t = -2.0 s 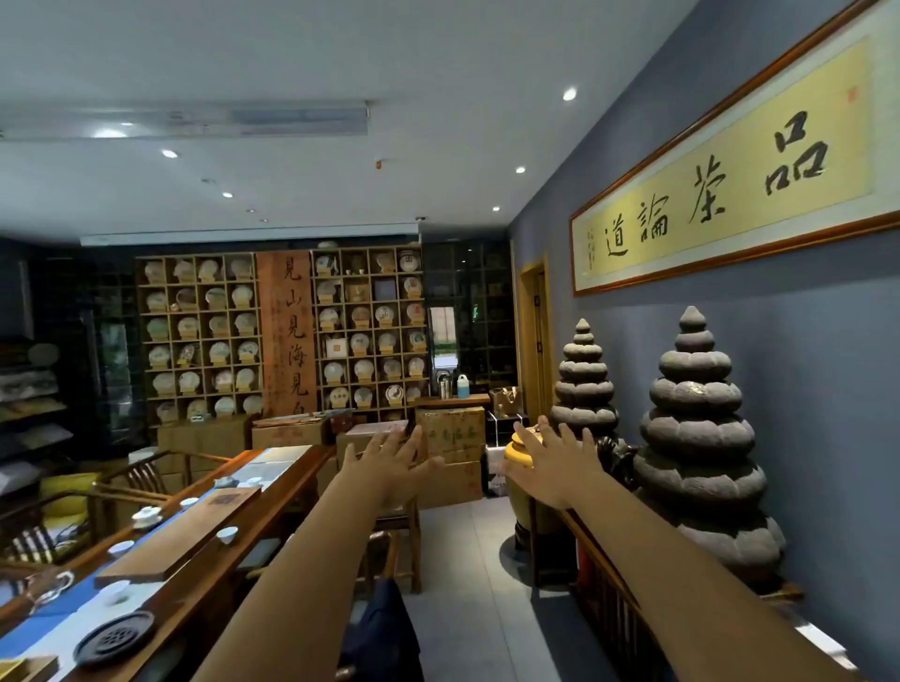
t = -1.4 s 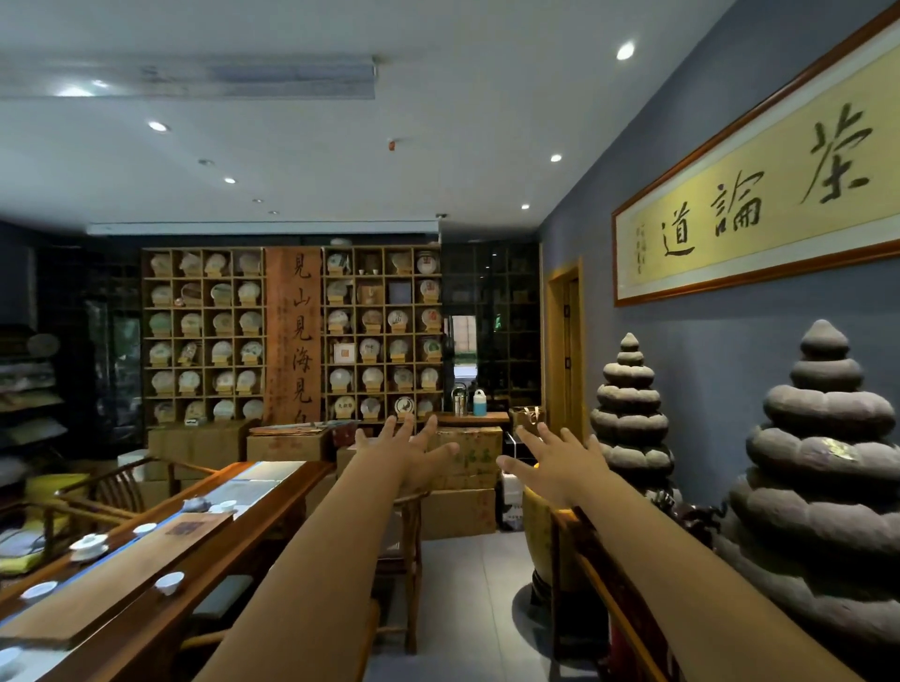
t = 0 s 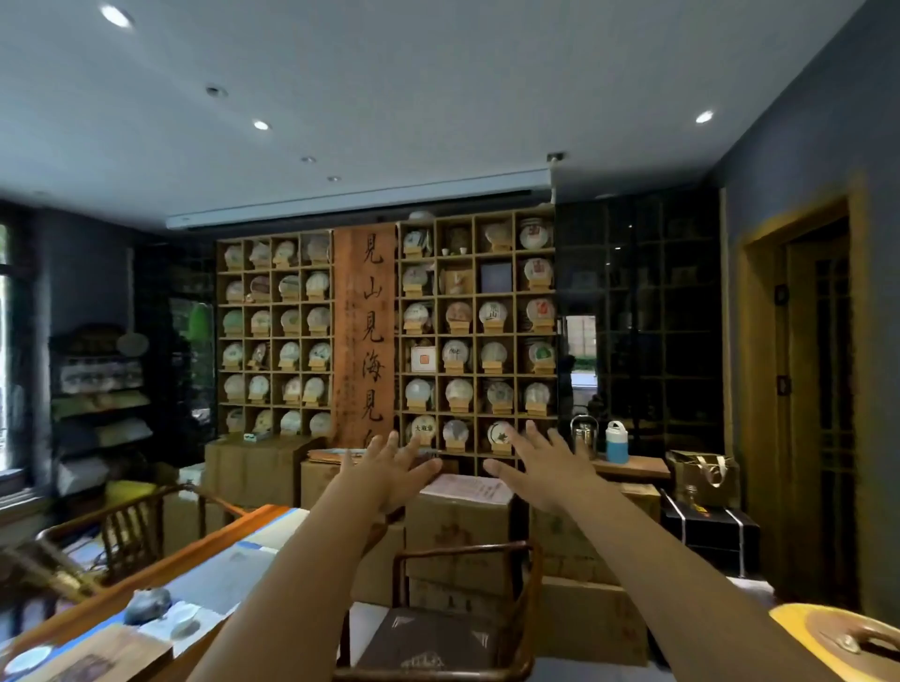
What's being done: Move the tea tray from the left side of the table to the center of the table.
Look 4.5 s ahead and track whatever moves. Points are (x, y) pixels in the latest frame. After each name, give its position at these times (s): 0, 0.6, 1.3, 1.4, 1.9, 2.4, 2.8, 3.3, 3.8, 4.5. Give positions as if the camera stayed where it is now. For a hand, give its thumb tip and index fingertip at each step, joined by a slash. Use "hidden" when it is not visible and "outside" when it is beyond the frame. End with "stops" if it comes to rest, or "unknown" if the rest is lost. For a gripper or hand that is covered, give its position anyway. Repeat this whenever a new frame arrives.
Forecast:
left hand: (431, 474)/(425, 439) (344, 436)/(327, 417) (195, 422)/(170, 408) (172, 428)/(146, 416) (90, 441)/(58, 432) outside outside outside unknown
right hand: (487, 461)/(506, 421) (378, 432)/(386, 412) (230, 422)/(235, 406) (207, 428)/(212, 412) (119, 439)/(118, 425) (18, 451)/(8, 436) outside outside outside unknown

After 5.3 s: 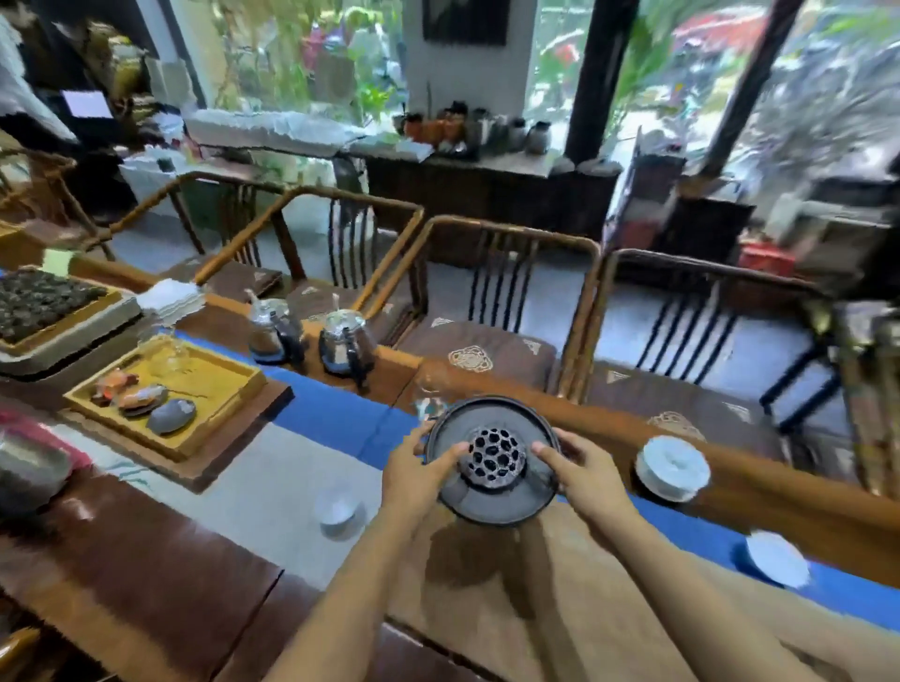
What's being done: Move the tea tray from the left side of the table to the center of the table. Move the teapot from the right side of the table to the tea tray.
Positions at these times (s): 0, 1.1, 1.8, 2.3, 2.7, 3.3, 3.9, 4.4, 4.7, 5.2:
round dark tea tray with honeycomb center: (494, 460) outside outside outside outside stops
dark clay teapot: outside outside outside outside outside outside outside (819, 643) (806, 671) (794, 676)
left hand: (470, 439)/(441, 421) (815, 674)/(766, 620) outside/(766, 637) (810, 675)/(747, 617) outside outside outside (893, 652)/(836, 614) outside/(821, 638) outside/(811, 637)
right hand: (531, 440)/(532, 430) outside outside outside outside outside outside outside outside outside

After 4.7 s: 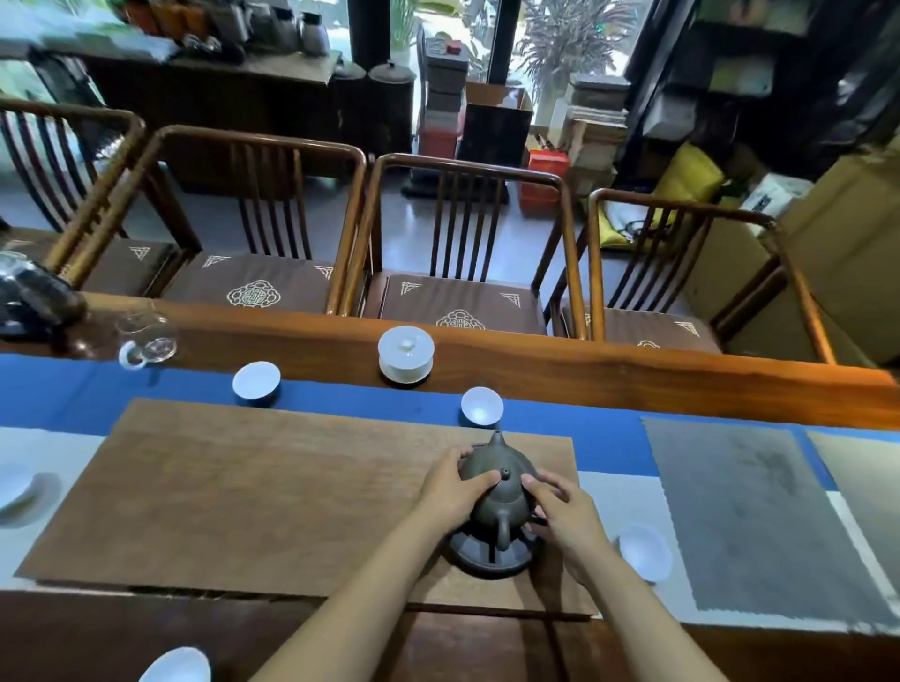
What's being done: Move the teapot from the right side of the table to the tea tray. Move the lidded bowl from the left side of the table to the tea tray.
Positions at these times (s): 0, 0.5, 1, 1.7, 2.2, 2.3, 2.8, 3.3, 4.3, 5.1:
white lidded bowl: (406, 353) (406, 353) (406, 353) (406, 353) (406, 353) (406, 353) (405, 352) (405, 350) (372, 431) (366, 434)
left hand: (505, 473)/(482, 454) (503, 477)/(479, 456) (498, 478)/(475, 457) (385, 367)/(370, 374) (379, 330)/(370, 342) (385, 330)/(380, 348) (391, 334)/(392, 351) (392, 337)/(393, 349) (355, 416)/(358, 423) (349, 415)/(348, 424)
right hand: (521, 476)/(526, 472) (521, 479)/(523, 471) (520, 480)/(523, 475) (508, 357)/(503, 378) (436, 331)/(437, 354) (435, 336)/(431, 364) (424, 346)/(416, 367) (420, 343)/(416, 364) (391, 425)/(389, 441) (385, 422)/(391, 459)

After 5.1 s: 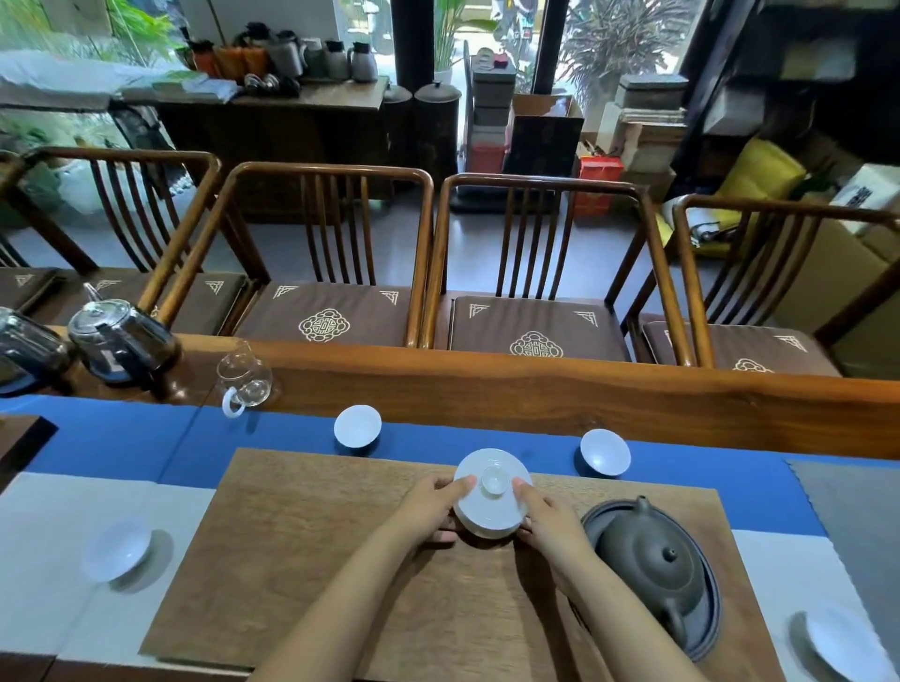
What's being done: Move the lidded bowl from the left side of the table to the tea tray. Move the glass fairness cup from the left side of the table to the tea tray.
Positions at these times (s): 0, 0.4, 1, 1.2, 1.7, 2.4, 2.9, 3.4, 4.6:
glass fairness cup with white handle: (245, 378) (245, 378) (245, 378) (245, 378) (241, 374) (313, 448) (361, 475) (375, 480) (345, 504)
left hand: (471, 470)/(468, 478) (362, 410)/(360, 423) (183, 377)/(179, 387) (222, 385)/(217, 385) (233, 390)/(230, 399) (296, 481)/(279, 492) (354, 514)/(332, 521) (372, 523)/(355, 529) (326, 418)/(322, 417)
right hand: (512, 478)/(513, 516) (475, 399)/(499, 392) (245, 344)/(265, 368) (255, 349)/(264, 364) (255, 357)/(251, 367) (344, 436)/(337, 440) (392, 473)/(373, 480) (403, 468)/(387, 472) (381, 399)/(381, 408)

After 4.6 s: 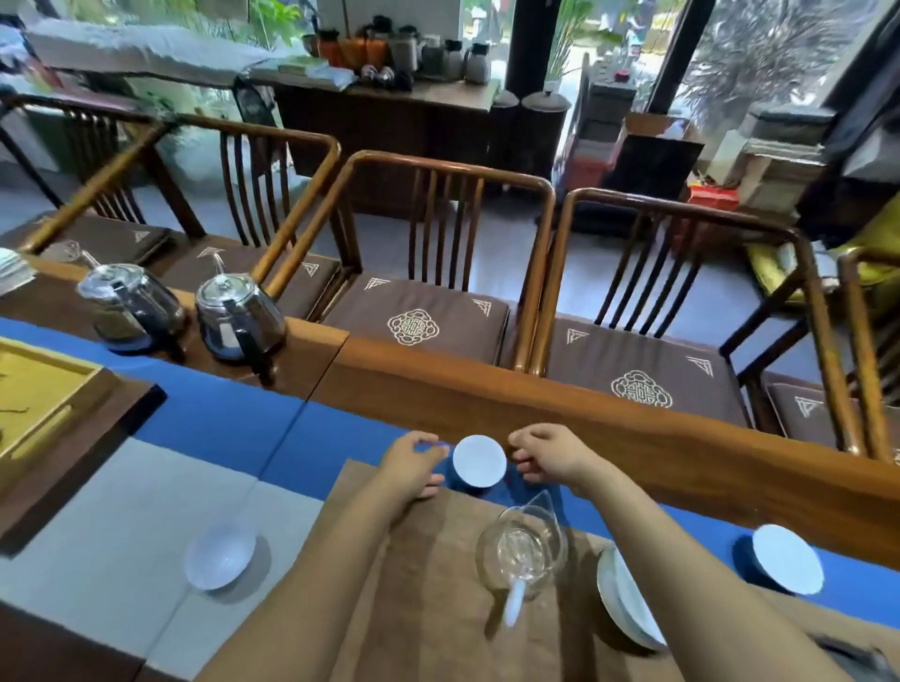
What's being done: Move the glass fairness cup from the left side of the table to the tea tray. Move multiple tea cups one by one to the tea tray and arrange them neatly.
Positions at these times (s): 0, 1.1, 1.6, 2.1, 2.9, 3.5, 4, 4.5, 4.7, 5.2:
small white tea cup: (478, 461) (353, 490) (368, 490) stops
small white tea cup: (221, 555) (221, 555) (221, 555) (221, 555) (212, 555) (330, 585) (328, 582) (336, 596) stops
left hand: (448, 449)/(442, 445) (334, 489)/(329, 477) (350, 491)/(341, 475) (173, 535)/(165, 530) (191, 561)/(193, 546) (319, 575)/(317, 556) (318, 566)/(315, 548) (302, 665)/(284, 651) outside outside
right hand: (511, 437)/(508, 448) (358, 470)/(357, 486) (373, 467)/(374, 482) (272, 427)/(279, 444) (215, 532)/(231, 546) (339, 570)/(343, 574) (334, 569)/(338, 569) (374, 632)/(389, 625) outside outside

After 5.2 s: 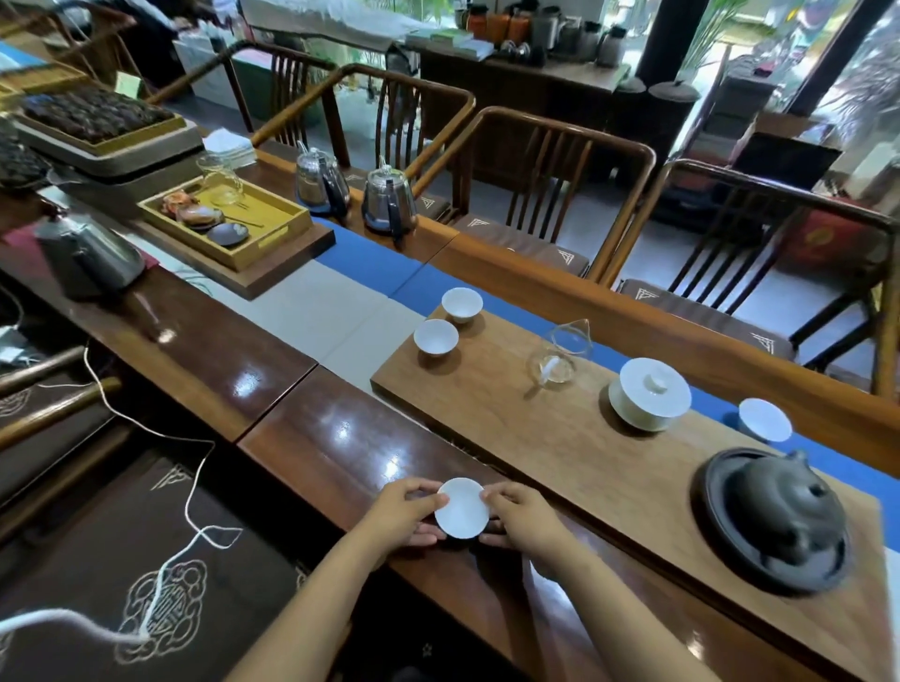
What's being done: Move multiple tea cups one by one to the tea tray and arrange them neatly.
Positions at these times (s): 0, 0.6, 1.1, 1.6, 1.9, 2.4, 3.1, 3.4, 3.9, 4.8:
small white tea cup: (461, 508) (491, 362) (502, 330) (512, 329) stops
small white tea cup: (764, 420) (764, 420) (764, 420) (764, 420) (764, 420) (764, 420) (764, 420) (762, 422) (760, 421) (579, 268)
left hand: (447, 496)/(445, 490) (489, 354)/(478, 349) (507, 291)/(495, 315) (538, 273)/(500, 314) (532, 280)/(505, 318) (542, 221)/(525, 262) (752, 359)/(750, 355) (747, 397)/(739, 395) (755, 404)/(755, 412) (587, 236)/(585, 255)
right hand: (481, 491)/(474, 497) (502, 345)/(501, 355) (498, 329)/(500, 329) (495, 327)/(500, 328) (492, 326)/(504, 331) (512, 316)/(512, 330) (820, 419)/(828, 425) (786, 415)/(785, 419) (778, 416)/(770, 418) (590, 261)/(588, 276)

